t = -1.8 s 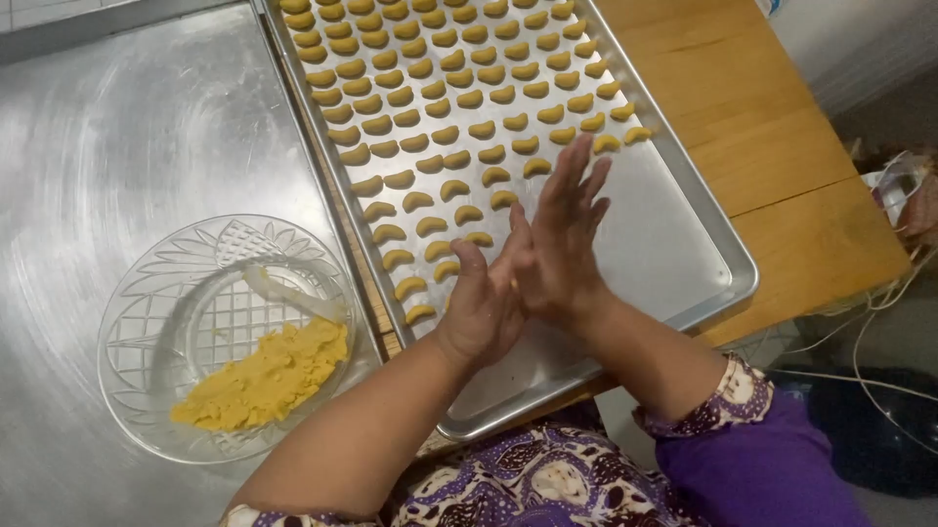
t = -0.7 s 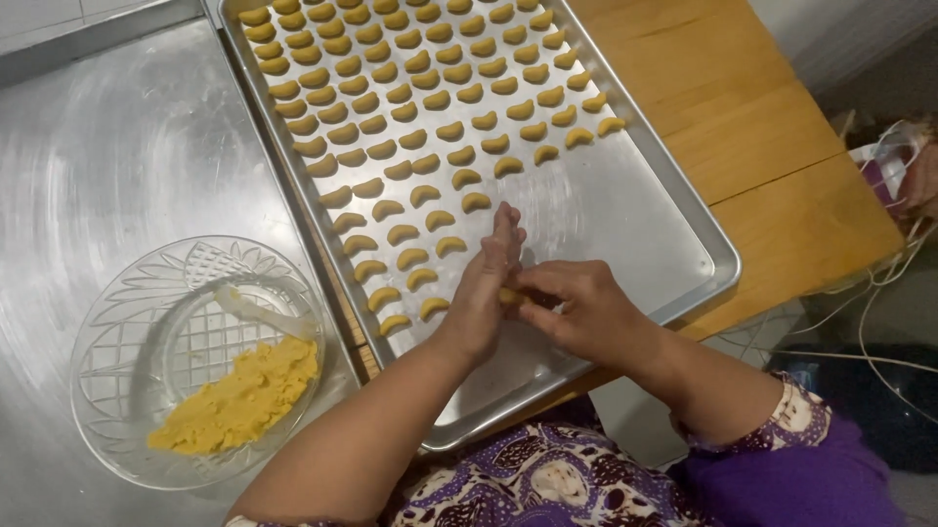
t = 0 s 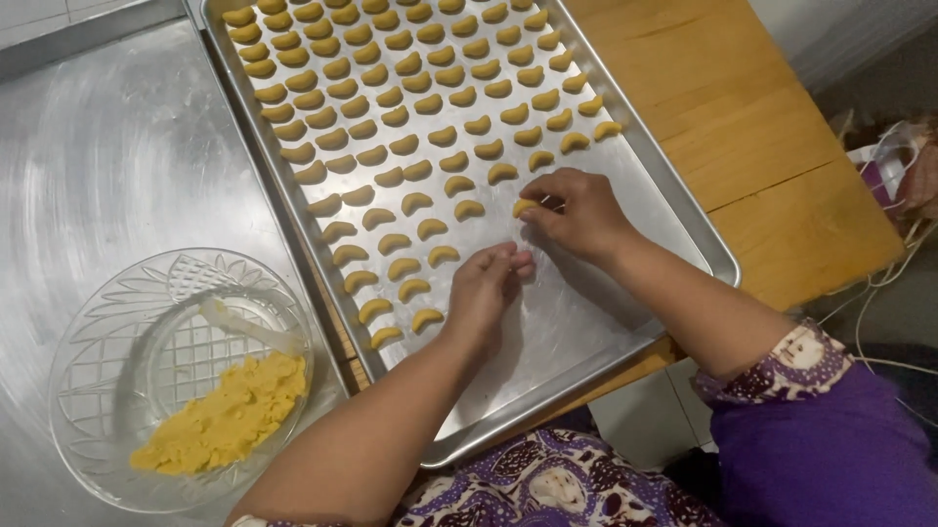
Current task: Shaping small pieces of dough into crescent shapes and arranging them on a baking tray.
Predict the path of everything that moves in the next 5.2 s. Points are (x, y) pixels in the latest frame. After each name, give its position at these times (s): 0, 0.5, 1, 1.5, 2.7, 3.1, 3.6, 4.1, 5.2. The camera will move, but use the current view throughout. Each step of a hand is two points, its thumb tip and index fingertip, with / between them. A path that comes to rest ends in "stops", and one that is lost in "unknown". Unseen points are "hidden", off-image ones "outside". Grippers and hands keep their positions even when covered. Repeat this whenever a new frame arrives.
translucent plastic spoon: (249, 326) (249, 326) (249, 326) (249, 326) (249, 326) (261, 320) (287, 363) (271, 357) (275, 298)
small yellow dough crescent: hidden hidden hidden hidden hidden hidden hidden (227, 363) (170, 391)
left hand: (504, 250)/(513, 243) (535, 270)/(500, 224) (550, 273)/(497, 214) (552, 272)/(496, 217) (242, 392)/(233, 355) (272, 405)/(260, 383) (289, 385)/(252, 384) (225, 394)/(149, 359) (165, 401)/(184, 349)
right hand: (526, 212)/(525, 193) (515, 208)/(514, 182) (525, 203)/(526, 192) (519, 200)/(523, 187) (314, 357)/(297, 338) (300, 311)/(282, 301) (336, 365)/(345, 363) (278, 356)/(298, 387) (277, 317)/(276, 305)

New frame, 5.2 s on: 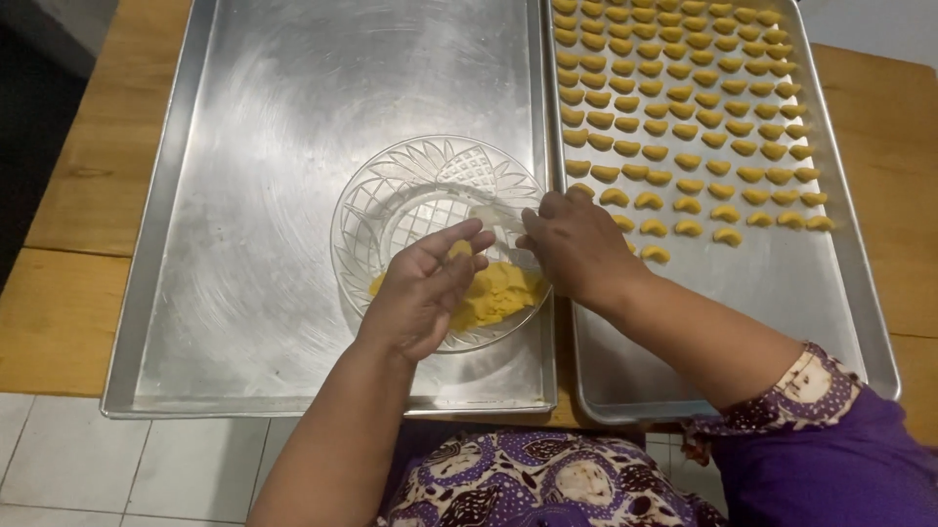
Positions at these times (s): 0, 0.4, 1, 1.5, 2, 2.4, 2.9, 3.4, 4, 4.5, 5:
translucent plastic spoon: (509, 222) (454, 235) (446, 233) stops
small yellow dough crescent: (460, 250) (472, 261) (490, 280) hidden hidden hidden hidden hidden hidden hidden hidden
left hand: (470, 255)/(475, 224) (461, 246)/(478, 257) (469, 236)/(525, 222) (558, 342)/(554, 198) (580, 206)/(691, 229) (587, 244)/(701, 214) (590, 363)/(626, 201) (565, 222)/(648, 207) (590, 217)/(706, 230) (581, 208)/(699, 212) (548, 187)/(702, 201)
right hand: (531, 237)/(527, 227) (543, 288)/(533, 295) (504, 289)/(488, 288) (557, 444)/(511, 317) (621, 285)/(683, 152) (626, 250)/(703, 159) (588, 287)/(670, 199) (576, 377)/(622, 253) (615, 307)/(691, 164) (567, 347)/(604, 206) (631, 272)/(657, 149)

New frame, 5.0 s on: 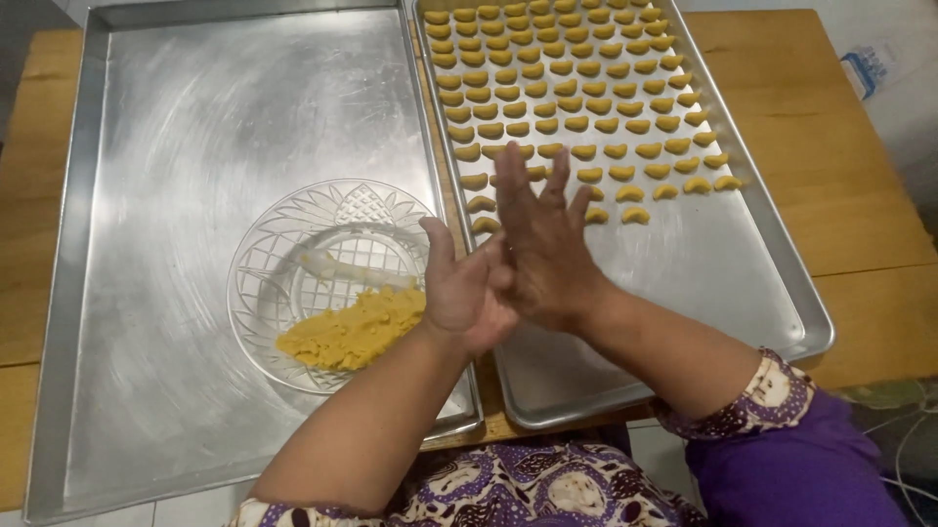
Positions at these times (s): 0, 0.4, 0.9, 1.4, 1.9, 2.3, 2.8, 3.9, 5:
small yellow dough crescent: hidden hidden hidden hidden hidden (505, 296) (520, 295) (613, 235) (603, 239)
left hand: (399, 217)/(545, 200) (418, 230)/(546, 188) (440, 265)/(539, 188) (438, 265)/(552, 201) (446, 238)/(556, 202) (448, 236)/(561, 216) (435, 237)/(535, 213) (580, 225)/(583, 220) (624, 287)/(582, 249)
right hand: (488, 284)/(495, 159) (470, 324)/(484, 193) (499, 271)/(554, 144) (460, 376)/(483, 229) (478, 369)/(493, 235) (471, 300)/(502, 192) (519, 328)/(521, 267) (614, 239)/(618, 222) (612, 245)/(613, 239)

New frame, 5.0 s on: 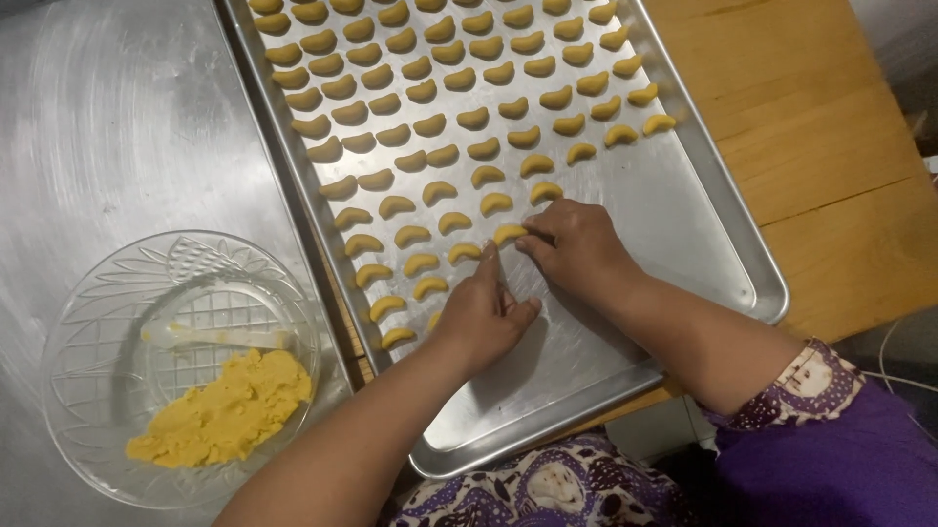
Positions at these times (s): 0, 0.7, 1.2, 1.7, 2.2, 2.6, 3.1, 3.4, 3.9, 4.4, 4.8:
translucent plastic spoon: (217, 337) (217, 337) (217, 337) (217, 337) (217, 337) (212, 310) (155, 416) (137, 432) (165, 430) (189, 401) (240, 334)
small yellow dough crescent: hidden hidden hidden hidden hidden hidden hidden hidden hidden (152, 413) (135, 429)
left hand: (531, 298)/(488, 248) (473, 311)/(456, 314) (464, 301)/(449, 301) (374, 359)/(398, 320) (146, 436)/(141, 396) (118, 473)/(96, 437) (143, 450)/(132, 431) (150, 438)/(139, 437) (105, 422)/(112, 411) (155, 425)/(136, 380) (134, 407)/(151, 372)
right hand: (523, 235)/(525, 225) (502, 277)/(492, 283) (505, 273)/(485, 267) (480, 272)/(474, 269) (271, 345)/(262, 326) (258, 312)/(244, 298) (195, 412)/(217, 397) (176, 439)/(209, 424) (182, 412)/(212, 434) (202, 404)/(232, 406) (268, 341)/(279, 342)

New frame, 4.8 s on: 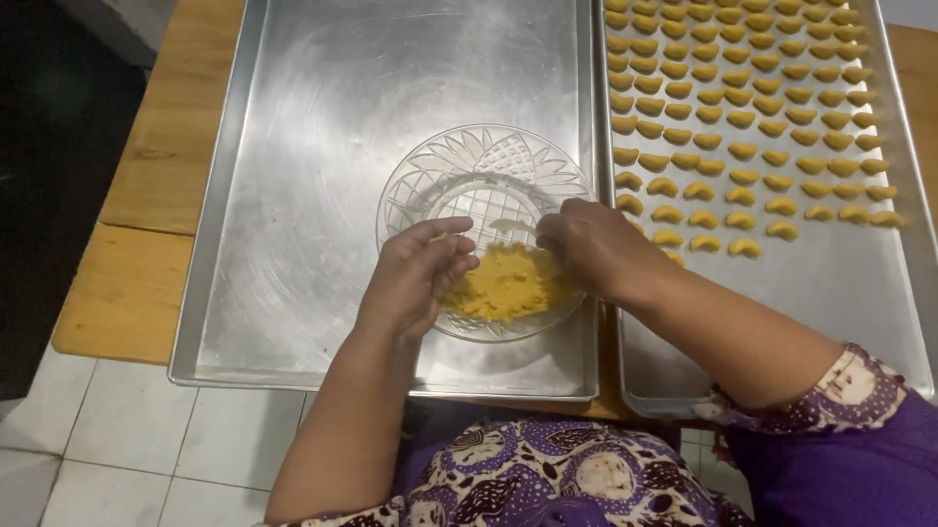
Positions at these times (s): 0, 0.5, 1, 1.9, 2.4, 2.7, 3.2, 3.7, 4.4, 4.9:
translucent plastic spoon: (528, 228) (519, 237) (528, 239) (547, 244) stops
small yellow dough crescent: (467, 255) (451, 262) (482, 261) hidden hidden hidden (708, 288) (720, 275) (723, 282) (725, 286)
left hand: (452, 242)/(464, 224) (440, 215)/(466, 268) (429, 219)/(512, 213) (659, 226)/(736, 186) (621, 229)/(713, 217) (672, 243)/(721, 225) (643, 225)/(749, 206) (657, 227)/(725, 202) (645, 215)/(763, 218) (665, 206)/(741, 215)
right hand: (551, 243)/(548, 249) (529, 294)/(524, 281) (513, 265)/(482, 261) (687, 356)/(710, 202) (663, 381)/(705, 266) (656, 318)/(725, 226) (659, 312)/(746, 201) (720, 250)/(814, 157) (676, 283)/(765, 175) (720, 306)/(743, 262)

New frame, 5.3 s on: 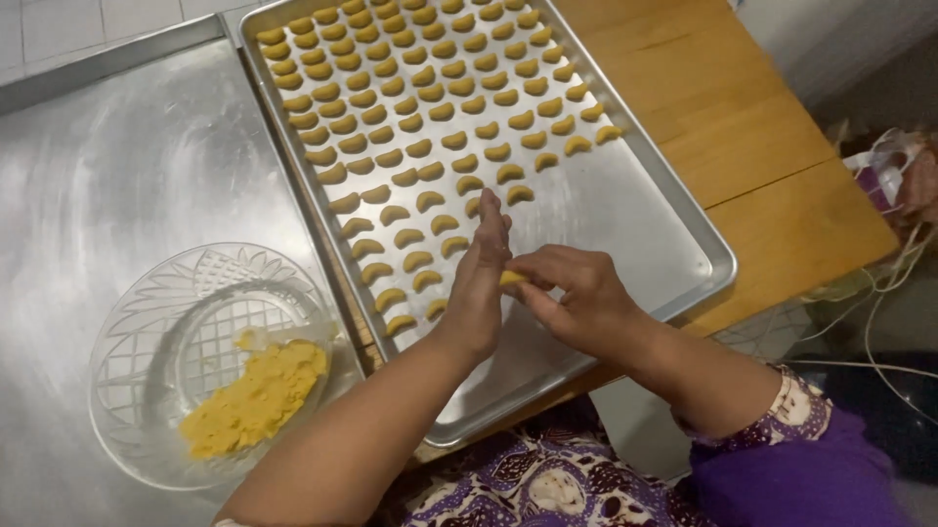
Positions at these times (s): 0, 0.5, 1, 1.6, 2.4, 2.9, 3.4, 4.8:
translucent plastic spoon: (287, 335) (287, 335) (287, 335) (287, 335) (304, 333) (300, 328) (335, 342) (269, 331)
small yellow dough crescent: (511, 278) (584, 189) (552, 187) (554, 187) (545, 191) stops
left hand: (476, 230)/(483, 196) (521, 188)/(533, 197) (575, 247)/(543, 201) (573, 252)/(538, 201) (221, 377)/(213, 341) (332, 429)/(276, 382) (331, 412)/(298, 373) (198, 381)/(187, 349)
right hand: (514, 287)/(504, 266) (584, 195)/(587, 181) (555, 194)/(553, 177) (562, 196)/(562, 181) (335, 345)/(311, 326) (323, 300)/(309, 311) (364, 317)/(357, 330) (315, 360)/(285, 347)

